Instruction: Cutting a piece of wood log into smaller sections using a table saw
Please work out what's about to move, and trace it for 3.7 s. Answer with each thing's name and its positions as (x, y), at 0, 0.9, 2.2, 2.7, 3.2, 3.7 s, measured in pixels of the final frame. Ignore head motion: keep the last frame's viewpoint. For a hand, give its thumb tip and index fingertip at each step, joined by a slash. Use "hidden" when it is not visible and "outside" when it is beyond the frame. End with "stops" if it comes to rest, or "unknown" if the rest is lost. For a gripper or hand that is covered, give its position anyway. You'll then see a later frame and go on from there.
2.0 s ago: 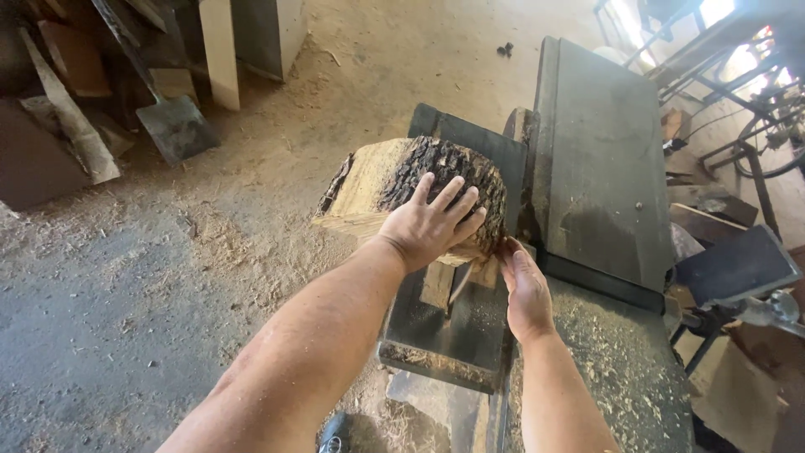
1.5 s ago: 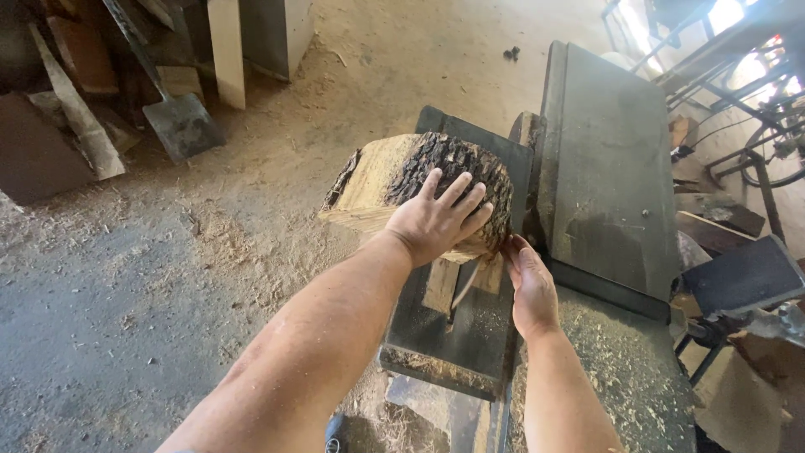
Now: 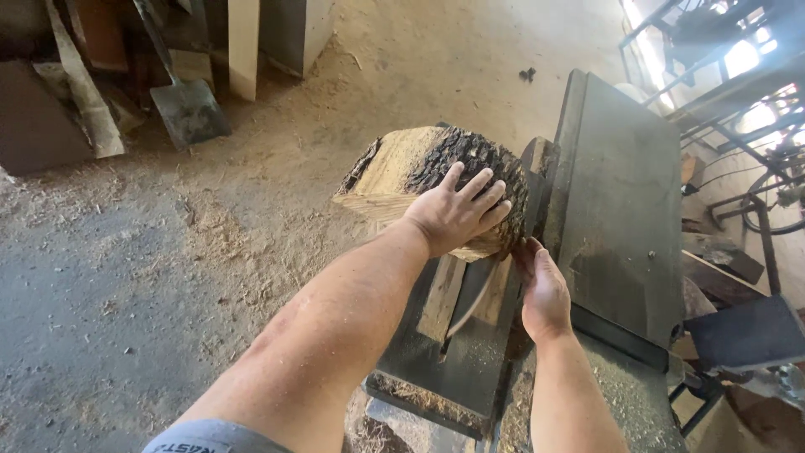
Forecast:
half-round log with bark: (431, 191) (440, 174) (444, 132) (447, 107) (459, 104) (477, 74)
left hand: (482, 220)/(504, 207) (490, 200)/(512, 187) (498, 175)/(517, 154) (498, 147)/(522, 130) (503, 160)/(518, 127) (487, 101)/(541, 117)
right hand: (542, 252)/(529, 237) (556, 227)/(534, 217) unknown

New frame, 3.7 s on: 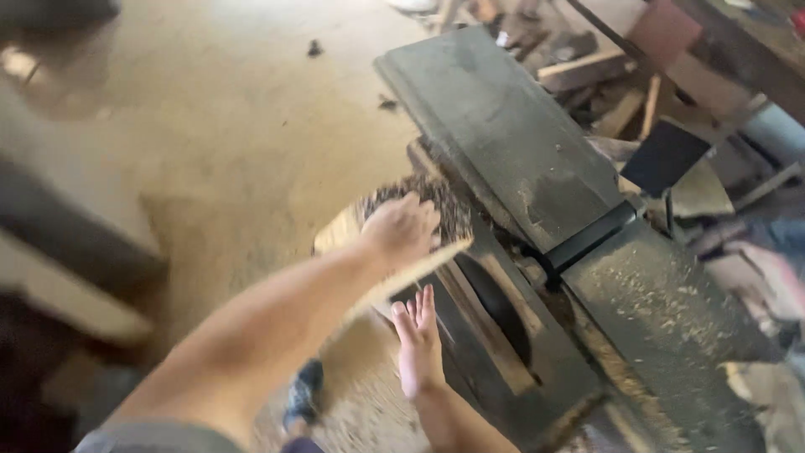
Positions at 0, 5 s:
half-round log with bark: (392, 242) outside
flat brown wood slab: (770, 403) outside
left hand: (422, 254)/(468, 229) outside/(783, 430)
right hand: (399, 304)/(431, 288) outside

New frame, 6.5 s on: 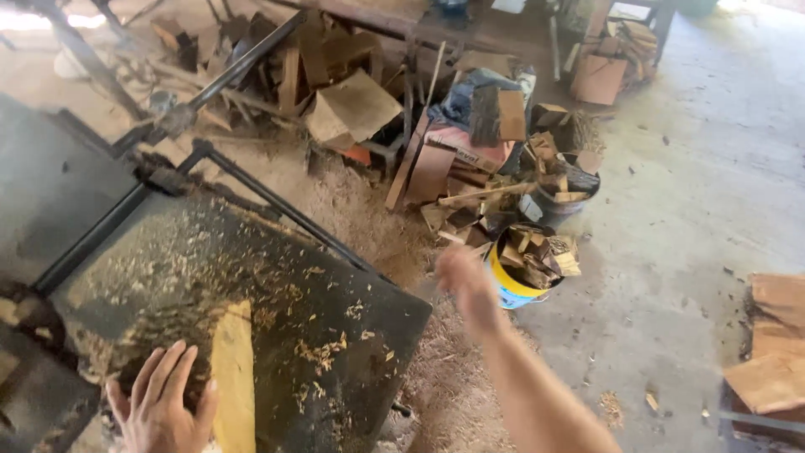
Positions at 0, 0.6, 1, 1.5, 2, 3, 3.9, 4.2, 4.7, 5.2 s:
half-round log with bark: (182, 375) (153, 409) (87, 415) (135, 407) (241, 382) (267, 383) (314, 425) (333, 428) (262, 408) (244, 426)
small wedge-shaped log end: hidden hidden hidden hidden hidden hidden hidden hidden (337, 353) (364, 348)
left hand: (215, 381)/(194, 348) (196, 380)/(181, 349) (76, 411)/(52, 374) (107, 451)/outside (185, 447)/(180, 406) outside/(248, 385) outside/(308, 448) outside outside/(278, 383) outside/(277, 394)
right hand: (450, 257)/(437, 269) (371, 401)/(368, 385) (133, 394)/(141, 351) (103, 389)/(118, 346) (322, 377)/(340, 338) (278, 304)/(296, 291) (423, 417)/(431, 379) (442, 438)/(453, 424) (380, 351)/(375, 296) (320, 335)/(330, 290)

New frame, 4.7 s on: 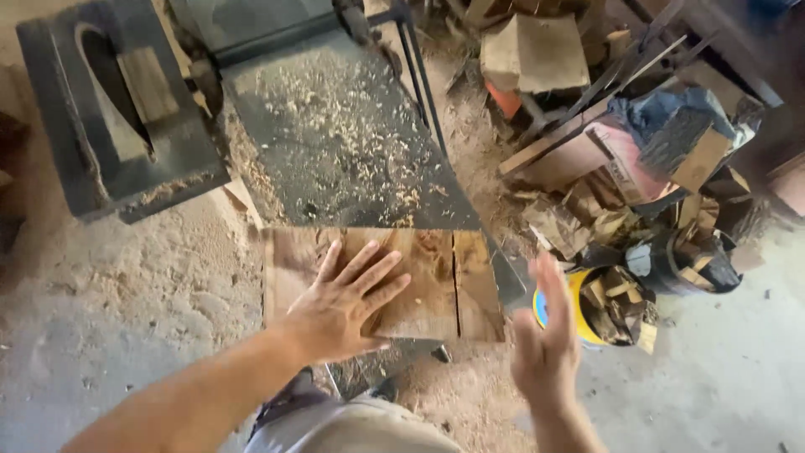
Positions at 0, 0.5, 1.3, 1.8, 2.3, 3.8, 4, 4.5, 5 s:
half-round log with bark: (377, 283) (353, 287) (367, 292) (386, 293) (398, 293) (354, 289) (343, 284) (332, 273) (331, 281)
small wedge-shaped log end: (478, 286) (477, 292) (489, 321) (561, 411) hidden hidden hidden hidden hidden
left hand: (394, 349)/(410, 275) (385, 357)/(400, 283) (377, 361)/(403, 292) (393, 356)/(420, 289) (395, 353)/(430, 285) (371, 350)/(386, 274) (332, 323)/(344, 262) (249, 258)/(239, 203) (213, 232)/(229, 221)
right hand: (528, 314)/(547, 260) (453, 256)/(480, 221) (509, 330)/(513, 315) (577, 430)/(577, 427) unknown

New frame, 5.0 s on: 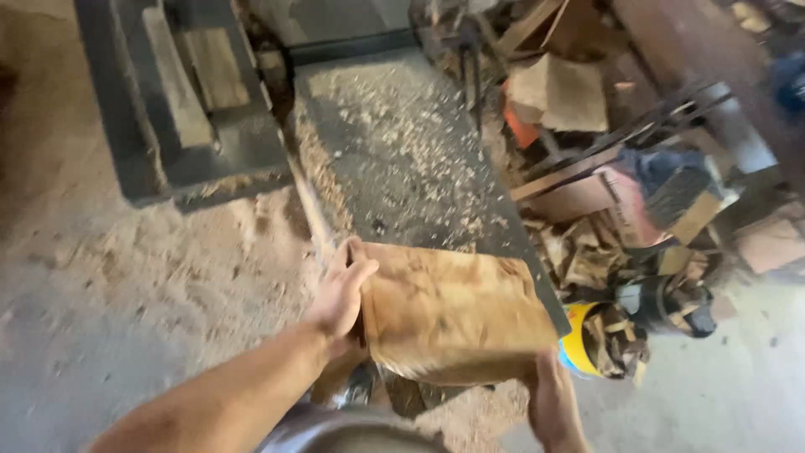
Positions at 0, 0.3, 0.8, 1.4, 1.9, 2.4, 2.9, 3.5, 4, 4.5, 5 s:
half-round log with bark: (453, 312) (434, 316) (404, 271) (409, 271) (398, 285) (311, 239) (253, 172) (220, 140) (215, 147) (219, 132) (217, 124)
left hand: (372, 258)/(358, 242) (346, 275)/(355, 274) (291, 258)/(296, 246) (305, 258)/(323, 265) (288, 298)/(303, 283) (187, 222)/(202, 223) (129, 158)/(159, 175) (79, 108)/(120, 123) (66, 120)/(120, 136) (75, 104)/(126, 124) (76, 94)/(132, 119)
right hand: (541, 347)/(525, 335) (517, 316)/(515, 323) (476, 259)/(481, 260) (489, 268)/(472, 276) (465, 274)/(452, 260) (387, 235)/(390, 233) (322, 184)/(326, 164) (280, 140)/(294, 136) (278, 141)/(301, 128) (281, 126)/(303, 118) (280, 120)/(302, 109)

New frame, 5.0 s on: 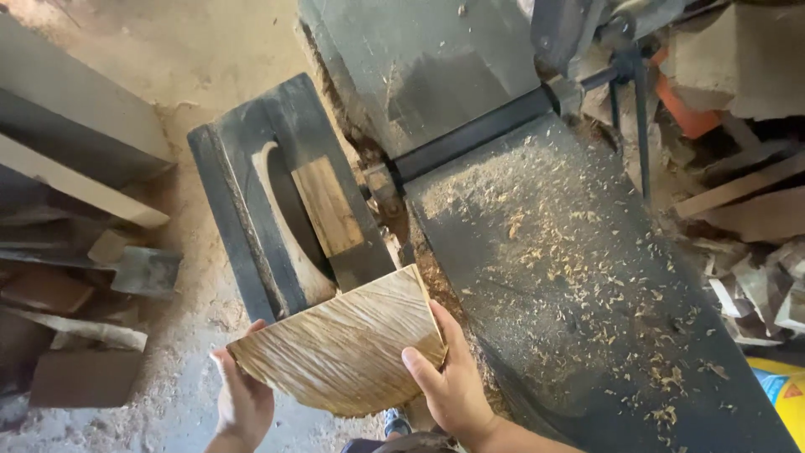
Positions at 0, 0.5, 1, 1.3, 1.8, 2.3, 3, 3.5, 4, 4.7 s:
half-round log with bark: (342, 344) (345, 341) (340, 361) (353, 371) (357, 367) (358, 346) (358, 332) (354, 330) (316, 370) (311, 381)
left hand: (215, 352)/(264, 323) (248, 366)/(264, 327) (238, 375)/(278, 368) (272, 376)/(291, 397) (282, 394)/(284, 376) (278, 345)/(282, 359) (286, 327)/(287, 339) (274, 340)/(268, 344) (327, 430)/(281, 366) (336, 421)/(279, 373)
right hand: (411, 351)/(430, 303) (418, 396)/(433, 306) (395, 415)/(425, 339) (397, 385)/(442, 329) (396, 421)/(423, 326) (411, 391)/(417, 332) (408, 369)/(427, 304) (396, 382)/(416, 310) (356, 431)/(351, 353) (344, 371)/(333, 343)

